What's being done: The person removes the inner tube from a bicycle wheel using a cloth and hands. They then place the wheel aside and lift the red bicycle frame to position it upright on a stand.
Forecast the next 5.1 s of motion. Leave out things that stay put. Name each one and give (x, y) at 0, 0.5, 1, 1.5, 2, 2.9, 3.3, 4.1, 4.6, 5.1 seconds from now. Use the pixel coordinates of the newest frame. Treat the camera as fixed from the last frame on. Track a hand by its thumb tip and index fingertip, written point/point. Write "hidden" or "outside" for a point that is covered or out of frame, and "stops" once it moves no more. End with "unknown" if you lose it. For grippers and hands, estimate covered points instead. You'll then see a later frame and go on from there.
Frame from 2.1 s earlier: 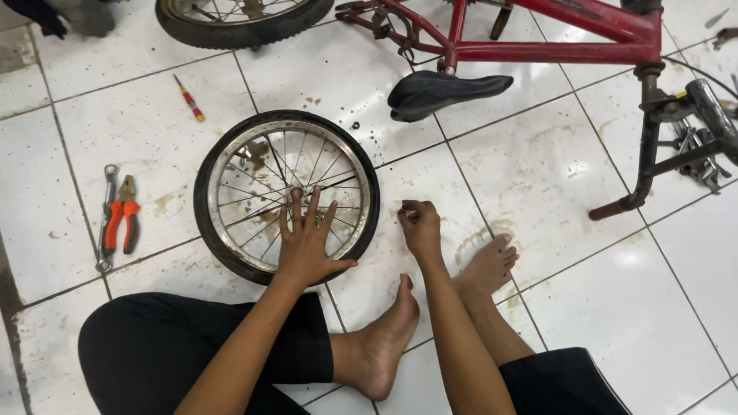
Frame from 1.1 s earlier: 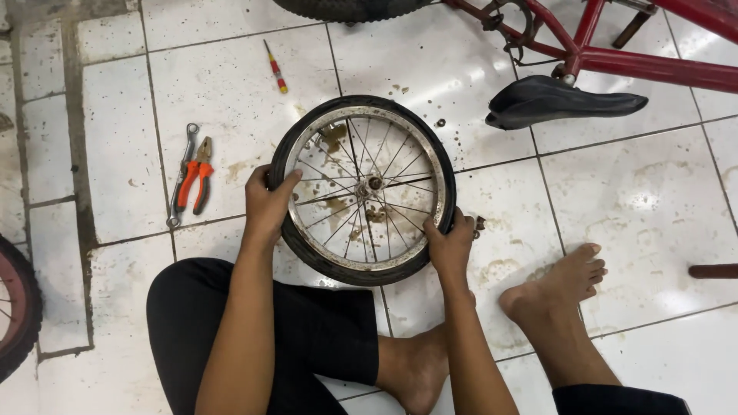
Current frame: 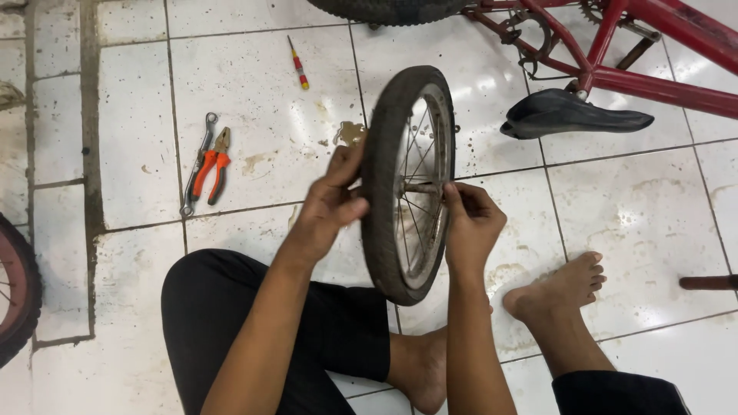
small bicycle wheel with silver rim and black tire: (408, 186) (447, 184) (430, 180) (336, 165) (332, 159) (291, 151) (288, 146) (285, 152) (287, 157) (287, 160)
left hand: (369, 206)/(367, 144) (408, 200)/(411, 174) (432, 267)/(386, 161) (271, 201)/(271, 154) (264, 208)/(271, 146) (223, 186)/(222, 152) (219, 186)/(222, 148) (217, 189)/(220, 152) (217, 191)/(219, 157) (225, 169)/(219, 164)
right hand: (443, 185)/(447, 186) (459, 182)/(462, 182) (453, 180)/(456, 179) (416, 211)/(426, 210) (388, 227)/(403, 211) (404, 235)/(406, 225) (409, 236)/(407, 222) (424, 194)/(431, 178) (379, 205)/(386, 193) (483, 184)/(493, 178)

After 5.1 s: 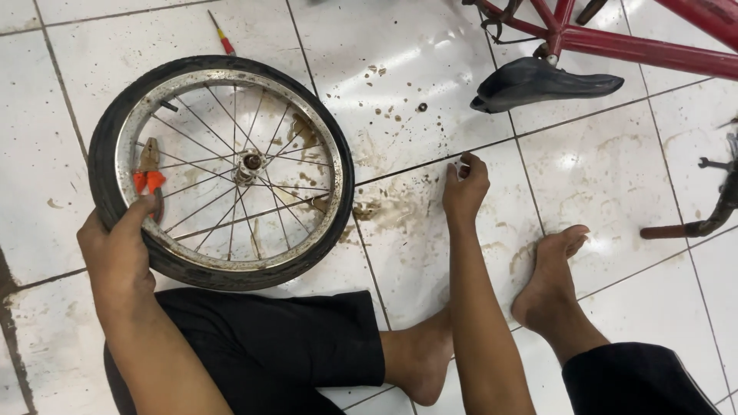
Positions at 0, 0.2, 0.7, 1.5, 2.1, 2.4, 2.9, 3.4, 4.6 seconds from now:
left hand: (151, 198)/(142, 190) (150, 198)/(143, 191) (147, 200)/(143, 199) (164, 189)/(82, 174) (234, 225)/(136, 175) (393, 308)/(394, 257) (464, 272)/(464, 240) (518, 309)/(517, 295) (467, 87)/(436, 77)
right hand: (453, 164)/(462, 156) (458, 164)/(459, 157) (373, 184)/(371, 176) (317, 200)/(342, 190) (342, 233)/(352, 212) (416, 256)/(421, 225) (554, 299)/(544, 252) (617, 259)/(607, 223) (670, 226)/(654, 247)

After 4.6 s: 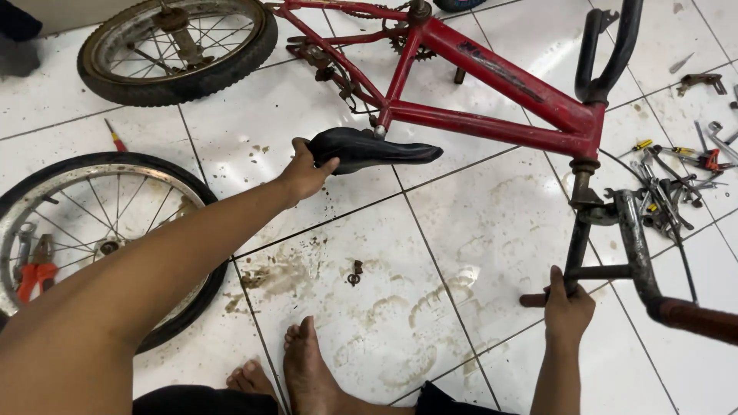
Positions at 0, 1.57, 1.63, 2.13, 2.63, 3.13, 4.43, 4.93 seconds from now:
red bicycle frame with saddle and handlebar: (502, 104) (466, 115) (465, 116) (471, 113) (479, 122) (478, 111) (454, 117) (452, 125)
left hand: (334, 157)/(312, 150) (333, 142)/(319, 122) (334, 154)/(323, 132) (429, 353)/(441, 305) (477, 338)/(456, 345) (455, 263)/(465, 267) outside/(339, 396) (272, 341)/(296, 320)
right hand: (556, 268)/(547, 290) (452, 298)/(442, 324) (448, 303)/(442, 319) (580, 315)/(586, 287) (493, 297)/(472, 256) (491, 250)/(487, 232) (608, 56)/(640, 56) (558, 75)/(602, 67)

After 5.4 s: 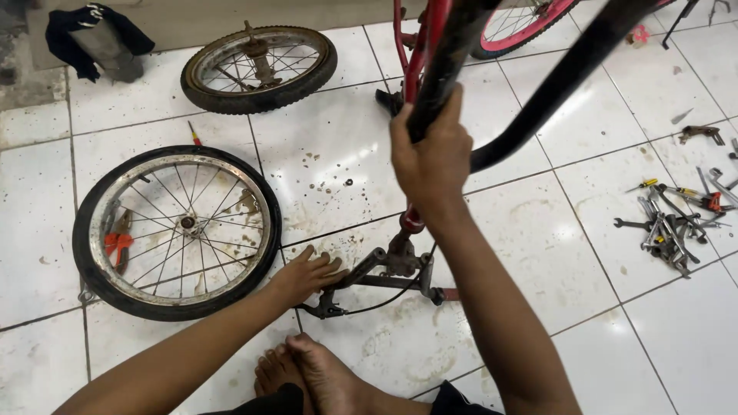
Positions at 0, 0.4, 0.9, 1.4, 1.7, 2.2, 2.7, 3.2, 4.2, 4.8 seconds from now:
small bicycle wheel with silver rim and black tire: (180, 231) (180, 231) (180, 231) (186, 227) (186, 225) (221, 213) (340, 254) hidden outside outside
red bicycle frame with saddle and handlebar: (424, 127) (418, 117) (393, 123) (450, 209) stops
left hand: (318, 286)/(340, 271) (331, 288)/(338, 264) (265, 283)/(254, 247) (223, 313)/(232, 261) (215, 314)/(224, 264) (276, 335)/(258, 276) (306, 312)/(372, 312) unknown
right hand: (405, 106)/(435, 89) (399, 113)/(422, 99) (358, 172)/(400, 132) (251, 249)/(287, 217) (238, 241)/(261, 229) (239, 265)/(245, 249) outside unknown

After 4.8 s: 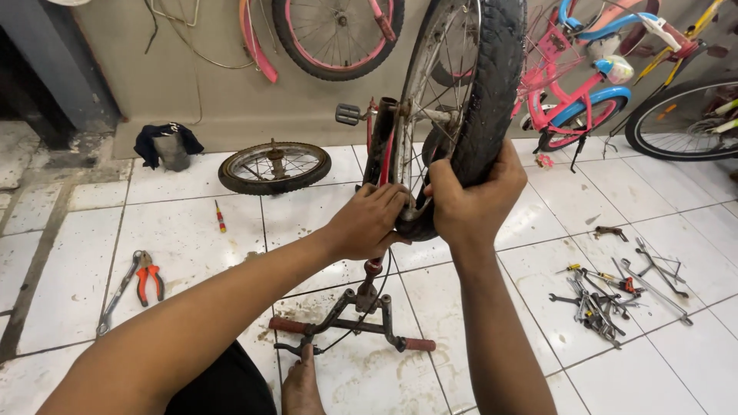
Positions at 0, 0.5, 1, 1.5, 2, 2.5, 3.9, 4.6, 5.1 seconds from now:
small bicycle wheel with silver rim and black tire: (459, 113) (451, 111) (441, 119) (457, 117) (460, 121) (466, 130) (462, 133) (454, 187) (454, 187)
left hand: (407, 241)/(409, 204) (422, 242)/(416, 171) (417, 240)/(429, 176) (405, 135)/(404, 110) unknown
right hand: (440, 163)/(451, 159) (429, 177)/(446, 168) (518, 137)/(502, 130) (518, 127)/(503, 86) (442, 158)/(463, 122) (425, 203)/(456, 163) (388, 233)/(421, 206) (367, 357)/(364, 344) (350, 338)/(357, 329)

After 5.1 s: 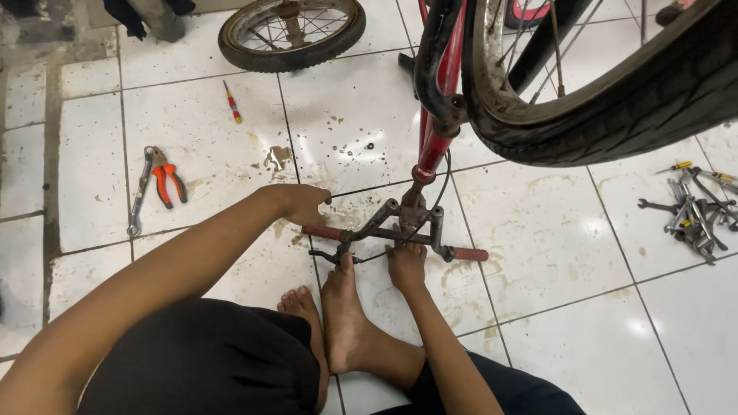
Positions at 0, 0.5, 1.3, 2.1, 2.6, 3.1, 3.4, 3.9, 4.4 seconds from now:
small dark axle nut: (370, 145) (370, 145) (359, 140) (394, 268) (392, 271) (401, 276) (393, 268) stops
bunch of small rusty washers and nut: hidden (398, 251) (401, 254) (401, 259) (414, 269) (411, 269) (401, 274) stops
left hand: (324, 222)/(327, 203) (329, 204)/(335, 190) (357, 161)/(359, 160) (397, 272)/(399, 264) (393, 279)/(396, 269) (394, 283)/(401, 264) (391, 306)/(388, 294) (401, 219)/(393, 183) (387, 221)/(390, 203)
right hand: (389, 245)/(397, 234) (398, 260)/(394, 252) (392, 261)/(389, 252) (397, 263)/(394, 260) (409, 267)/(413, 263) (405, 272)/(411, 260) (413, 281)/(411, 262) (418, 275)/(415, 260) (406, 277)/(399, 264)

